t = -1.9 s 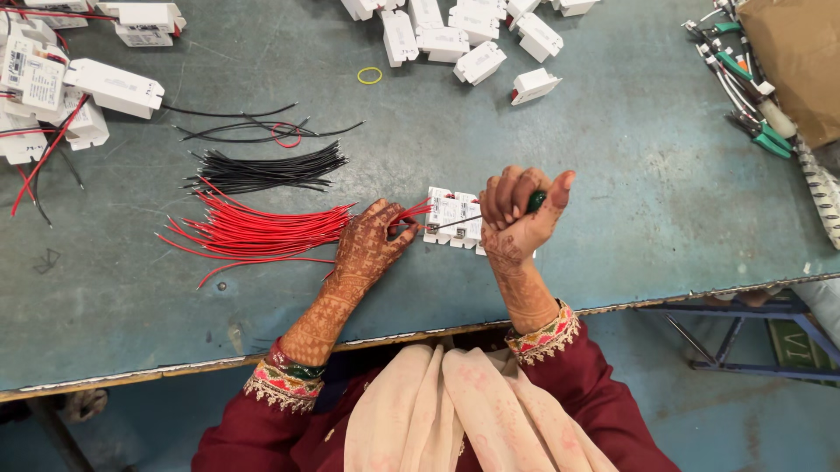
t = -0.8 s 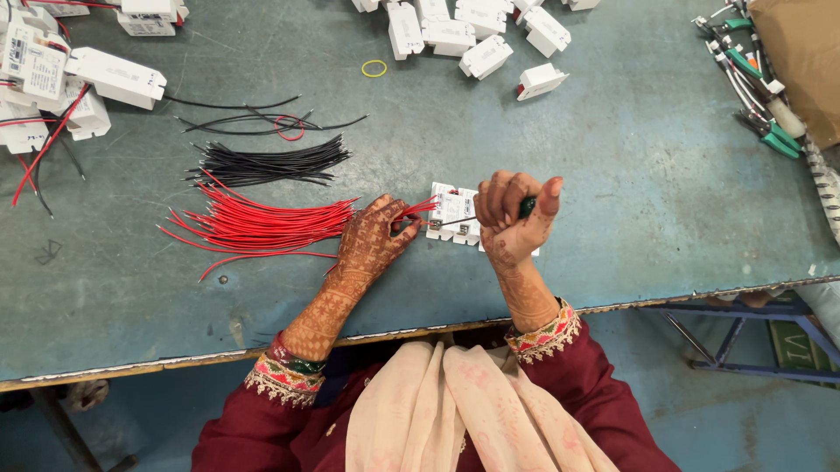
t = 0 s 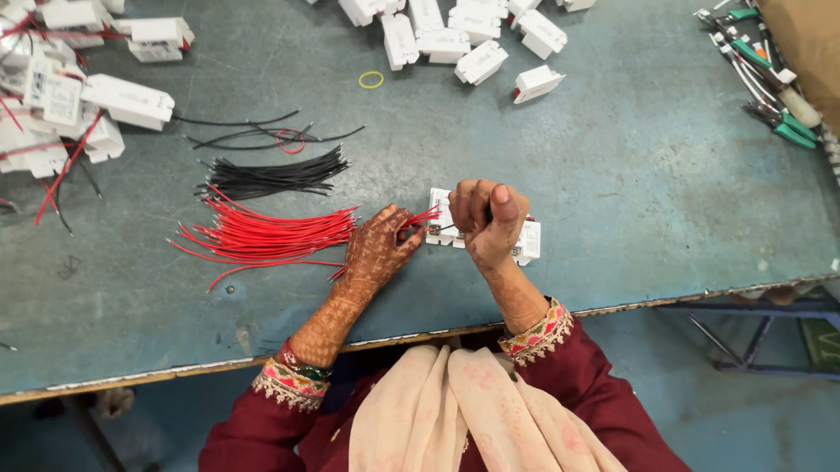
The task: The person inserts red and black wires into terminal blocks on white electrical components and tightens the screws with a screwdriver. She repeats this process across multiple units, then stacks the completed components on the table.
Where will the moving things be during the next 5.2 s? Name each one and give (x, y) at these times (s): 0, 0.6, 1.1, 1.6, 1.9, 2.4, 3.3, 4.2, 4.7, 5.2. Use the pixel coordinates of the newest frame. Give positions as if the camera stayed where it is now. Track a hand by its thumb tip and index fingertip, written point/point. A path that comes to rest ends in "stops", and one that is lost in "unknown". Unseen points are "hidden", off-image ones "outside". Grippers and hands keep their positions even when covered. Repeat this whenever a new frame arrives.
green-handled screwdriver: (472, 222) (562, 268) (573, 272) (571, 256) (568, 255) (568, 257) (558, 245) (541, 226) stops
small bunch of red wires: (388, 235) (383, 227) (429, 246) (438, 254) (435, 252) (437, 254) (436, 250) (440, 244) stops
white electrical component: (441, 215) (441, 215) (446, 195) (454, 194) stops
single red wire: hidden (407, 259) (385, 206) stops
left hand: (422, 234)/(407, 218) (419, 221)/(417, 219) (454, 248)/(452, 237) (469, 250)/(462, 232) (465, 252)/(455, 238) (466, 252)/(453, 242) (464, 250)/(455, 241) (474, 245)/(460, 224) (476, 246)/(465, 224) (479, 245)/(468, 223)
right hand: (507, 190)/(486, 225) (619, 237)/(580, 270) (641, 243)/(597, 274) (639, 225)/(593, 256) (632, 221)/(590, 254) (630, 223)/(588, 255) (623, 213)/(581, 245) (565, 197)/(550, 231) (566, 200)/(552, 233) (562, 205)/(550, 237)

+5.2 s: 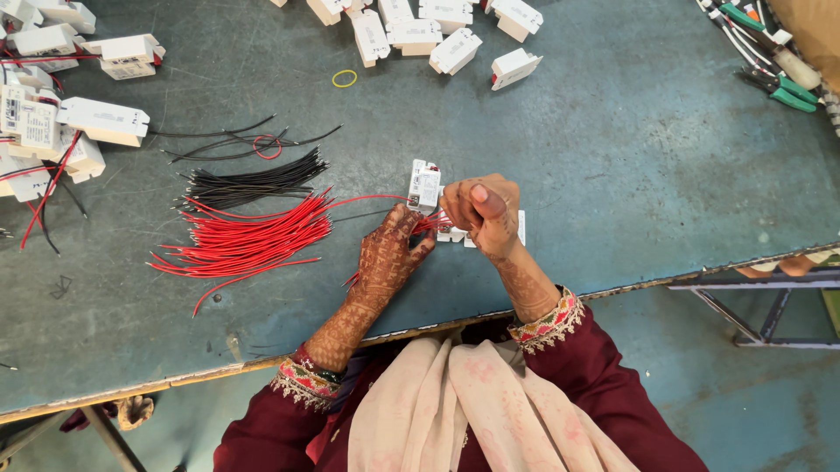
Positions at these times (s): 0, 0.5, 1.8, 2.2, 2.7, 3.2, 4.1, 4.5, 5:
green-handled screwdriver: (466, 216) (483, 246) (533, 238) (532, 240) (520, 236) (529, 228) (536, 250) (567, 255) (574, 264)
small bunch of red wires: (396, 241) (386, 250) (406, 265) (407, 264) (416, 253) (428, 247) (362, 244) (428, 279) (438, 273)
left hand: (432, 238)/(420, 216) (413, 232)/(405, 221) (444, 258)/(438, 248) (446, 257)/(442, 245) (458, 245)/(447, 231) (470, 244)/(458, 226) (385, 223)/(385, 203) (466, 274)/(464, 260) (483, 268)/(480, 257)
right hand: (480, 189)/(484, 224) (518, 214)/(508, 250) (591, 200)/(562, 239) (588, 205)/(559, 242) (554, 207)/(534, 243) (559, 208)/(539, 240) (572, 222)/(546, 252) (636, 234)/(596, 260) (644, 244)/(603, 271)

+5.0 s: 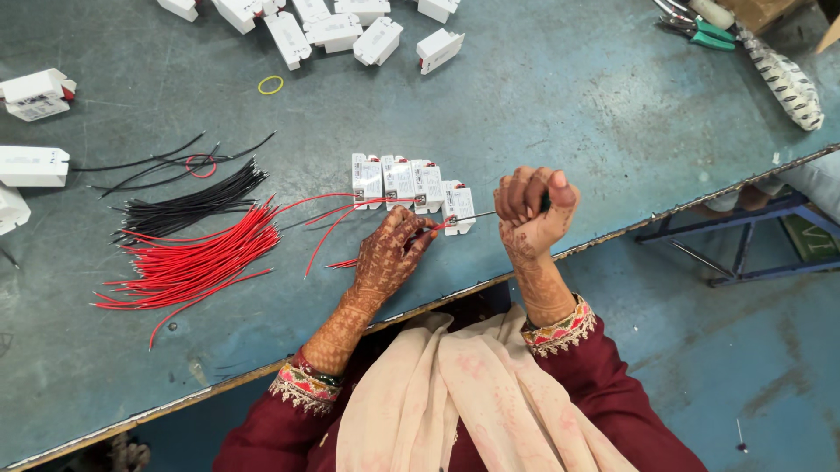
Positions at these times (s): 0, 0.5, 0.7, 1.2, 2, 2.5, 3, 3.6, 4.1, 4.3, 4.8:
green-handled screwdriver: (509, 210) (506, 208) (506, 208) (492, 213) (485, 214) (486, 213) (482, 216) (483, 200) (487, 215) (502, 223) (541, 428)
small bunch of red wires: (391, 248) (390, 246) (390, 246) (389, 249) (386, 250) (386, 251) (388, 252) (397, 239) (399, 244) (388, 251) (199, 276)
single red wire: hidden hidden hidden hidden hidden hidden hidden hidden hidden (400, 235) (380, 222)
left hand: (434, 236)/(430, 225) (435, 241)/(427, 226) (439, 244)/(426, 228) (425, 236)/(421, 217) (425, 235)/(416, 223) (426, 238)/(418, 227) (432, 235)/(421, 226) (442, 229)/(434, 214) (445, 231)/(435, 220) (420, 224)/(416, 214) (194, 248)/(215, 232)
right hand: (565, 176)/(538, 212) (557, 174)/(532, 210) (555, 173)/(532, 211) (517, 185)/(511, 220) (506, 187)/(505, 221) (508, 185)/(507, 219) (508, 185)/(499, 222) (507, 177)/(499, 214) (513, 193)/(503, 224) (558, 191)/(529, 226) outside/(667, 466)

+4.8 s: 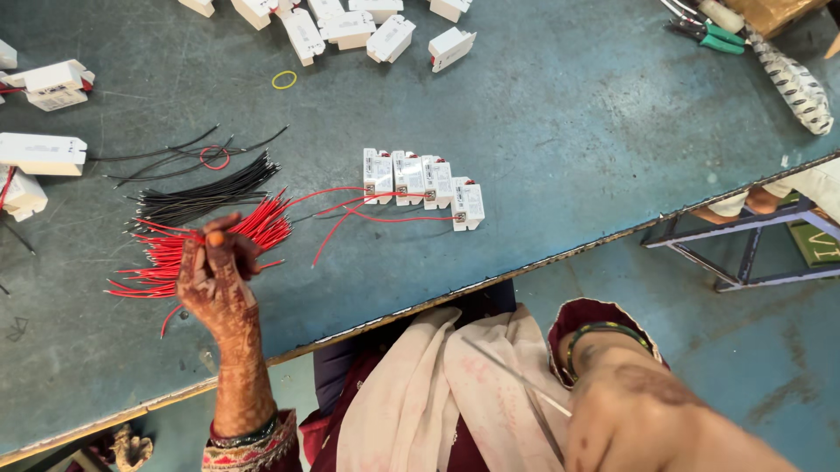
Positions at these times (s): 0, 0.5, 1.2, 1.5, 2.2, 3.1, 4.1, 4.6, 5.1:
green-handled screwdriver: (564, 409) (528, 410) (614, 262) (571, 218) (521, 220) (522, 224) (395, 146) (377, 141) (375, 137)
small bunch of red wires: (217, 260) (253, 286) (266, 275) (271, 266) hidden hidden hidden hidden hidden
small bunch of black wires: hidden hidden hidden hidden (207, 179) (198, 153) (302, 184) (305, 181) (311, 177)
left hand: (213, 231)/(234, 217) (279, 246)/(286, 236) (293, 244)/(300, 235) (299, 239)/(293, 229) (257, 178)/(240, 157) (232, 145)/(227, 136) (336, 180)/(333, 167) stops
right hand: outside/(695, 447) outside/(652, 457) (587, 261)/(560, 247) (531, 198)/(525, 205) (462, 207)/(484, 216) (461, 214)/(483, 221) (453, 88)/(422, 144) (422, 82)/(404, 138) (422, 81)/(401, 136)

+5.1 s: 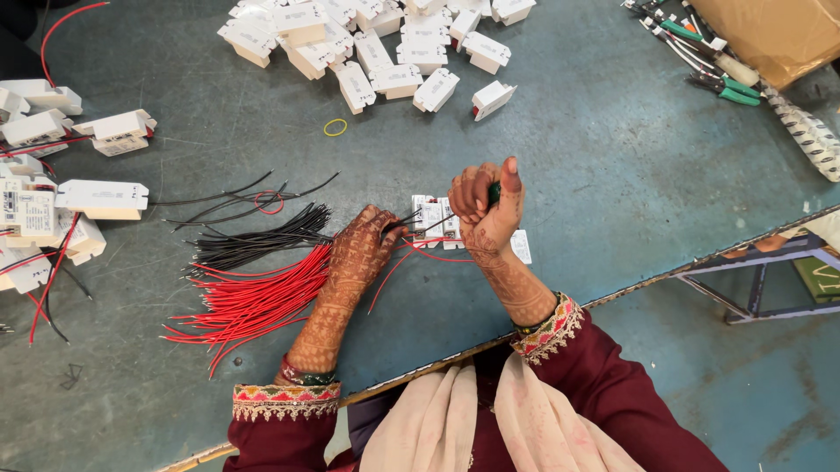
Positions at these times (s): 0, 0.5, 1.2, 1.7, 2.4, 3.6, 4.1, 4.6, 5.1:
green-handled screwdriver: (465, 208) (463, 208) (446, 210) (447, 206) (530, 218) (529, 223) (501, 209) stops
small bunch of black wires: (375, 232) (377, 233) (381, 234) (387, 230) (347, 210) (400, 240) stops
left hand: (402, 231)/(395, 222) (404, 232)/(398, 222) (408, 234)/(397, 223) (415, 229)/(406, 220) (386, 198)/(387, 193) (432, 243)/(429, 230) (430, 243)/(424, 231) stops
right hand: (518, 161)/(488, 207) (517, 158)/(487, 204) (481, 166)/(460, 209) (480, 171)/(460, 210) (594, 172)/(557, 215) (586, 173)/(554, 216) (553, 160)/(526, 204) (548, 167)/(519, 210) (546, 167)/(517, 209)

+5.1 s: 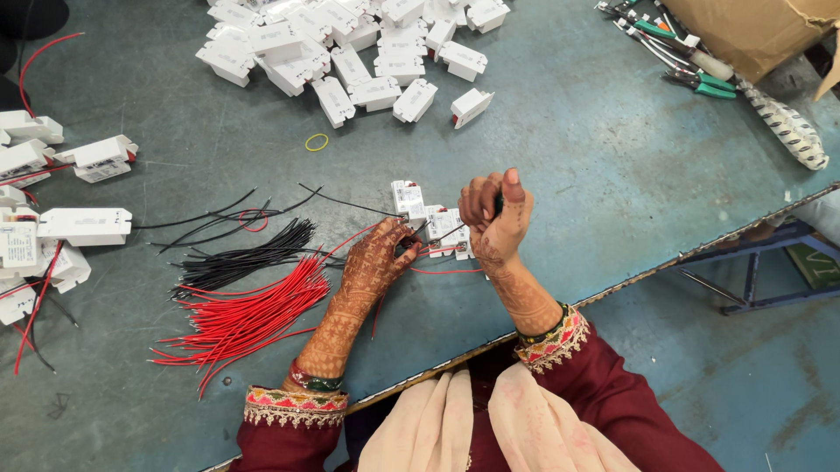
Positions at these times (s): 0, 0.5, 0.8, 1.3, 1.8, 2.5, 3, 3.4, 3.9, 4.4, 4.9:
green-handled screwdriver: (472, 220) (467, 219) (483, 229) (547, 367) (544, 364) (541, 362) (539, 369) (539, 369) (543, 364) (551, 355) (589, 259)
small bunch of black wires: (382, 252) (389, 251) (384, 256) (381, 261) (400, 256) (397, 252) (405, 246) (420, 276) (421, 273) (419, 279) (414, 278)
left hand: (418, 250)/(408, 235) (425, 247)/(414, 234) (420, 245)/(411, 235) (412, 246)/(405, 241) (430, 238)/(418, 232) (429, 242)/(423, 234) (440, 238)/(442, 224) (453, 267)/(453, 257) (456, 259)/(456, 251) (456, 257)/(453, 251) (454, 265)/(450, 257)
right hand: (518, 173)/(494, 216) (501, 180)/(482, 220) (522, 194)/(508, 226) (496, 363)/(495, 354) (481, 290)/(481, 272) (486, 338)/(483, 320) (480, 356)/(485, 340) (483, 356)/(489, 348) (481, 372)/(474, 358) (538, 333)/(534, 361) (658, 225)/(610, 260)

